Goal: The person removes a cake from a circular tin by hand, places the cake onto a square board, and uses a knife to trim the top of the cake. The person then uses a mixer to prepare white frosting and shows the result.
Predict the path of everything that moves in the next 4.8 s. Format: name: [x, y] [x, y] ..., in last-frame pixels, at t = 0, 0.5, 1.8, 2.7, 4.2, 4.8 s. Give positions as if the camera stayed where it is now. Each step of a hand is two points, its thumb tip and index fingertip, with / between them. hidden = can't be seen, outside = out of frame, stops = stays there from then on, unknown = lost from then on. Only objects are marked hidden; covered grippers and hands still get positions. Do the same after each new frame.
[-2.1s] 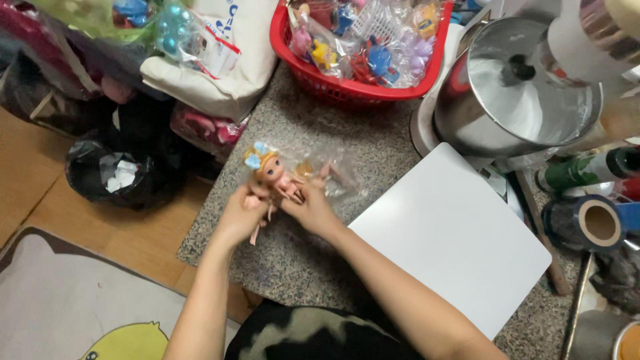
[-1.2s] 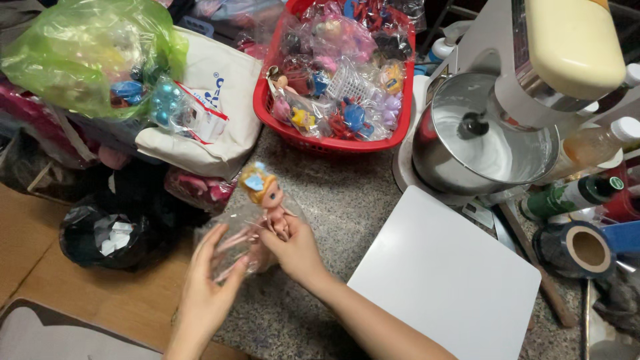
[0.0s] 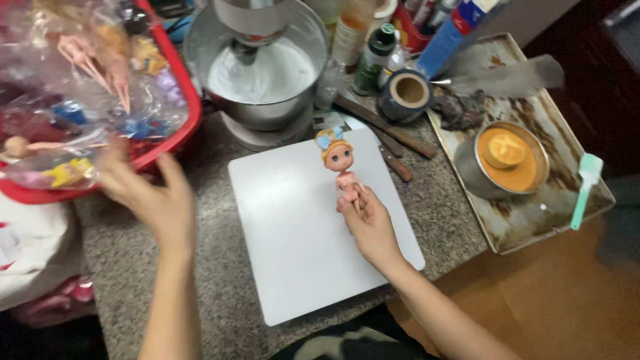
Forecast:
small blonde doll with blue bow: [345, 178] [367, 216] [404, 194] [399, 189] [385, 95] [385, 95]
white square cake board: [322, 225] [322, 225] [322, 225] [322, 225] [292, 215] [298, 218]
small yellow cupcake: [505, 150] [505, 150] [505, 150] [505, 150] [490, 153] [592, 165]
left hand: [164, 160]/[126, 149] [388, 218]/[397, 213] [448, 188]/[444, 194] [418, 172]/[421, 169] [374, 198]/[353, 175] [418, 210]/[399, 188]
right hand: [343, 204]/[341, 201] [420, 228]/[410, 217] [451, 182]/[442, 184] [430, 174]/[418, 181] [480, 168]/[516, 131] [600, 166]/[627, 157]

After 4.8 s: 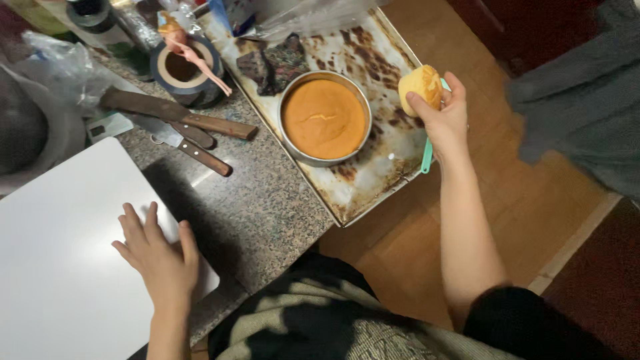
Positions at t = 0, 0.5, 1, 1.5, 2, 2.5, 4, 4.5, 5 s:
white square cake board: [80, 260] [103, 243] [102, 255] [74, 285] stops
small yellow cupcake: [420, 90] [422, 113] [395, 126] [382, 117] stops
large round sponge cake: [324, 119] [324, 119] [324, 119] [324, 119] [282, 182] [240, 225] outside outside outside
round metal cake tin: [324, 118] [324, 118] [324, 118] [329, 118] [281, 185] [224, 242] outside outside outside
left hand: [186, 225]/[153, 206] [232, 221]/[195, 202] [235, 222]/[198, 201] [242, 213]/[210, 189] [203, 196]/[204, 173] [103, 315]/[133, 236] outside outside outside
right hand: [412, 96]/[448, 73] [412, 120]/[451, 97] [390, 139]/[419, 103] [364, 142]/[362, 142] [339, 174]/[329, 175] [282, 194]/[258, 189] outside outside outside

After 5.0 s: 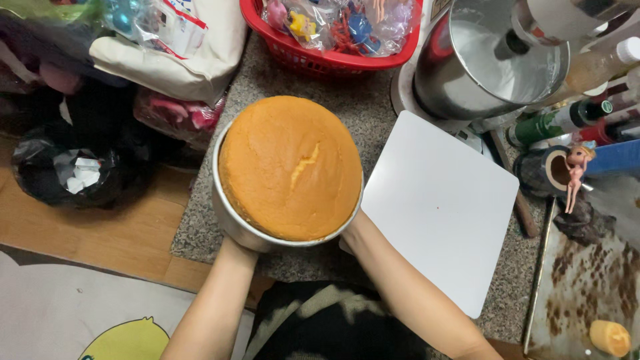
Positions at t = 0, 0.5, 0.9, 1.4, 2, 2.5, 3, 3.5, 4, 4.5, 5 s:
large round sponge cake: [291, 167] [307, 153] [293, 158] [301, 179] [298, 176] [321, 166] [369, 124] [359, 157] [400, 183] [461, 209] [458, 214]
round metal cake tin: [286, 185] [262, 176] [244, 175] [267, 192] [260, 194] [250, 194] [258, 182] [281, 185] stops
round removable tin base: hidden hidden hidden hidden hidden [299, 170] [371, 116] [367, 153] [420, 189] [465, 226] [473, 239]
left hand: [269, 184]/[254, 146] [266, 164]/[277, 137] [253, 159]/[274, 149] [242, 172]/[275, 174] [247, 191]/[260, 177] [232, 197]/[247, 174] [207, 209]/[220, 177] [260, 196]/[246, 170] [434, 229]/[412, 171] [518, 253]/[475, 205] [495, 248]/[457, 202]
right hand: [326, 161]/[303, 157] [325, 162]/[306, 157] [326, 161]/[328, 133] [308, 167]/[314, 150] [301, 159]/[303, 152] [335, 138]/[320, 146] [415, 120]/[384, 108] [410, 157]/[379, 147] [483, 177]/[441, 164] [523, 207]/[487, 199] [506, 219]/[494, 195]

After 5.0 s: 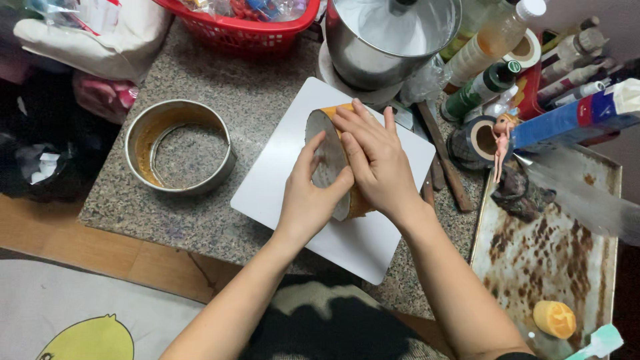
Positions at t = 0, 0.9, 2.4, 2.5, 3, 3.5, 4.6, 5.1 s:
large round sponge cake: [352, 160] [358, 161] [353, 148] [353, 152] [350, 166] [359, 172] [352, 178] [369, 178]
round removable tin base: [328, 164] [333, 163] [329, 148] [331, 154] [330, 169] [337, 175] [328, 182] [298, 186]
left hand: [350, 172]/[322, 133] [353, 191]/[328, 131] [342, 166]/[330, 142] [344, 168]/[326, 143] [351, 190]/[314, 137] [364, 208]/[315, 137] [349, 209]/[307, 147] [283, 207]/[272, 161]
right hand: [347, 136]/[338, 114] [391, 123]/[386, 103] [403, 125]/[423, 103] [389, 126]/[424, 93] [334, 128]/[327, 116] [378, 115]/[362, 117] [345, 135]/[344, 115] [394, 157]/[379, 157]

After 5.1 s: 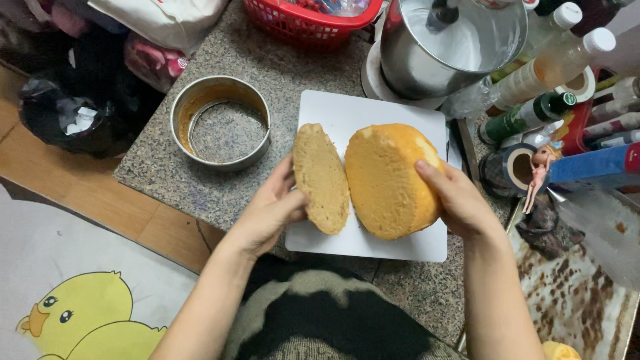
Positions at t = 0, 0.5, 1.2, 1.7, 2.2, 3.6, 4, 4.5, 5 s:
white square cake board: [368, 177] [368, 177] [368, 177] [368, 177] [368, 177] [368, 177] [368, 177] [439, 194] [386, 167]
large round sponge cake: [394, 181] [424, 164] [388, 164] stops
round metal cake tin: [220, 123] [220, 123] [220, 123] [220, 123] [231, 121] [564, 273] [571, 273] [564, 257] [564, 257]
round removable tin base: [321, 179] [243, 166] [201, 161] [227, 117] [233, 130] [550, 269] [557, 270] [561, 258] [561, 258]
left hand: [308, 195]/[301, 149] [192, 188]/[214, 155] [153, 188]/[171, 158] [200, 141]/[173, 114] [206, 147]/[172, 142] [446, 292]/[446, 269] [395, 265]/[394, 249] [334, 213]/[328, 203] [328, 219]/[323, 208]
right hand: [422, 164]/[405, 163] [471, 151]/[441, 138] [448, 129]/[451, 116] [411, 124]/[409, 112] [425, 131]/[422, 121] [583, 310]/[550, 291] [577, 298]/[558, 279] [408, 236]/[410, 233] [379, 217]/[385, 220]

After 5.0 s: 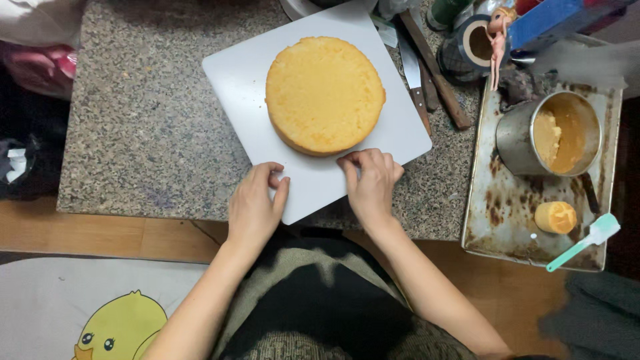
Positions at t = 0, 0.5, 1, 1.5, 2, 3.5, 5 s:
white square cake board: [317, 108] [316, 99] [314, 95] [325, 113] [325, 113] [346, 121] [349, 120]
large round sponge cake: [325, 96] [325, 96] [325, 96] [325, 96] [325, 96] [350, 105] [355, 106]
left hand: [284, 181]/[277, 171] [302, 161]/[293, 160] [261, 96]/[252, 91] [261, 83]/[253, 80] [497, 204]/[491, 195] [269, 107]/[259, 101] [309, 94]/[304, 85]
right hand: [341, 161]/[349, 162] [340, 170]/[347, 172] [363, 136]/[371, 136] [385, 144]/[391, 145] [543, 214]/[542, 230] [427, 131]/[425, 120] [393, 101]/[386, 90]

